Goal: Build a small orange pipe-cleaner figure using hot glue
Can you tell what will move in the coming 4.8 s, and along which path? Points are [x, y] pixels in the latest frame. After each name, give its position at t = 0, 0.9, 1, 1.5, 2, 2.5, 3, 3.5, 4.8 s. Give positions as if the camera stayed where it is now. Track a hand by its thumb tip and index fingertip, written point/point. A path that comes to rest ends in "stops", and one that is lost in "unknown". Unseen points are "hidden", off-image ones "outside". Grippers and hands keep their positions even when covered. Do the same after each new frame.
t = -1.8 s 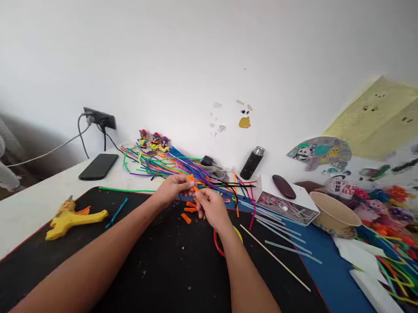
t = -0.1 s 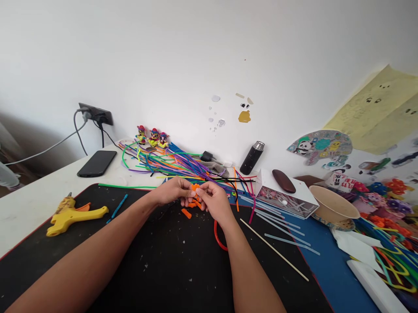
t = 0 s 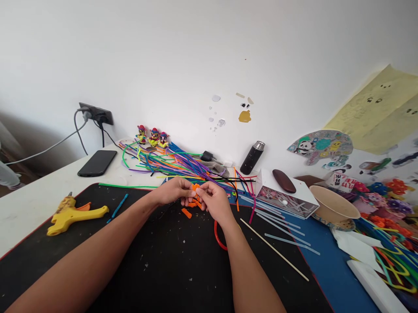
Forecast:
orange pipe-cleaner figure piece: [195, 190] [197, 190] [197, 190] [200, 189] [199, 190] [198, 186] stops
left hand: [199, 197]/[193, 200] [190, 194]/[191, 197] [189, 195]/[190, 199] [194, 191]/[191, 199] [203, 187]/[198, 197] [200, 182]/[196, 193] [201, 183]/[194, 193] [203, 186]/[195, 195] [200, 183]/[196, 190]
right hand: [196, 188]/[199, 193] [196, 192]/[195, 194] [196, 192]/[196, 194] [198, 189]/[198, 196] [201, 182]/[203, 189] [200, 182]/[201, 188] [199, 182]/[198, 185] [200, 181]/[200, 188] [202, 182]/[200, 193]

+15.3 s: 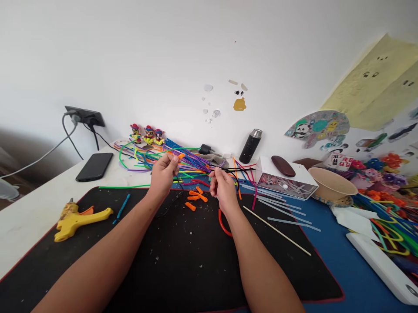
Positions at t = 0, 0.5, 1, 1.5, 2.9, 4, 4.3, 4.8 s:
orange pipe-cleaner figure piece: [212, 175] [203, 176] stops
left hand: [180, 156]/[175, 165] [201, 174]/[195, 181] [200, 178]/[197, 184] [201, 179]/[197, 186] [201, 181]/[196, 188] [198, 181]/[200, 186] [200, 182]/[200, 187] [198, 177]/[197, 182]
right hand: [216, 165]/[210, 177] [207, 169]/[206, 181] [203, 172]/[202, 186] [203, 173]/[205, 188] [203, 173]/[205, 189] [203, 175]/[205, 190] [203, 174]/[205, 189] [208, 170]/[205, 183]

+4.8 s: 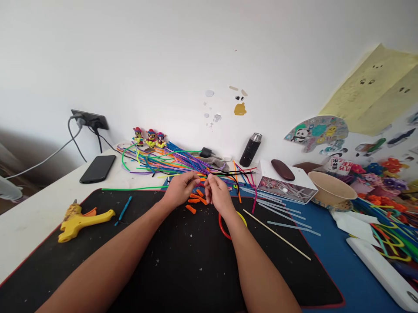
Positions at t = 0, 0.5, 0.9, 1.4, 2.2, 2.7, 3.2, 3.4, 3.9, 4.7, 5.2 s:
orange pipe-cleaner figure piece: [204, 179] [203, 180] [206, 180] [205, 181] [204, 181] [205, 181] [205, 181] [204, 179] [211, 173] [207, 177] [204, 178]
small folded orange pipe cleaner: [191, 209] [191, 209] [191, 209] [191, 209] [191, 209] [191, 209] [191, 209] [191, 209] [195, 210] [208, 214] [208, 214]
small folded orange pipe cleaner: [194, 201] [194, 201] [194, 201] [194, 201] [194, 201] [194, 201] [194, 201] [194, 201] [194, 205] [194, 210] [200, 211]
left hand: [199, 180]/[198, 185] [201, 183]/[202, 187] [194, 170]/[197, 177] [203, 180]/[202, 184] [205, 179]/[197, 186] [206, 180]/[199, 187] [203, 183]/[204, 185] [201, 183]/[201, 186] [204, 204]/[203, 204] [194, 210]/[193, 209] [202, 205]/[201, 206]

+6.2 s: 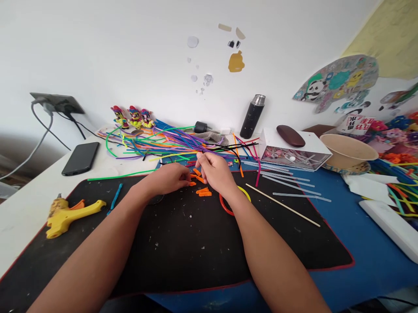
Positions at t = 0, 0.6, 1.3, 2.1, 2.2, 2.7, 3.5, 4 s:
orange pipe-cleaner figure piece: [199, 154] [199, 154] [199, 153] [200, 152] [200, 151] [203, 150] [201, 151] [197, 144]
small folded orange pipe cleaner: [205, 194] [205, 194] [205, 194] [205, 194] [205, 194] [205, 194] [201, 183] [202, 183]
small folded orange pipe cleaner: [202, 190] [202, 190] [202, 190] [202, 190] [202, 190] [202, 190] [199, 180] [200, 180]
left hand: [189, 182]/[187, 185] [198, 180]/[201, 179] [192, 168]/[194, 172] [193, 172]/[197, 171] [195, 173]/[199, 171] [200, 180]/[199, 181] [197, 187]/[201, 172] [193, 177]/[194, 175]
right hand: [196, 152]/[198, 168] [198, 151]/[197, 167] [198, 152]/[197, 167] [199, 150]/[198, 166] [199, 150]/[199, 166] [201, 149]/[201, 164] [200, 150]/[200, 165] [195, 141]/[196, 157]

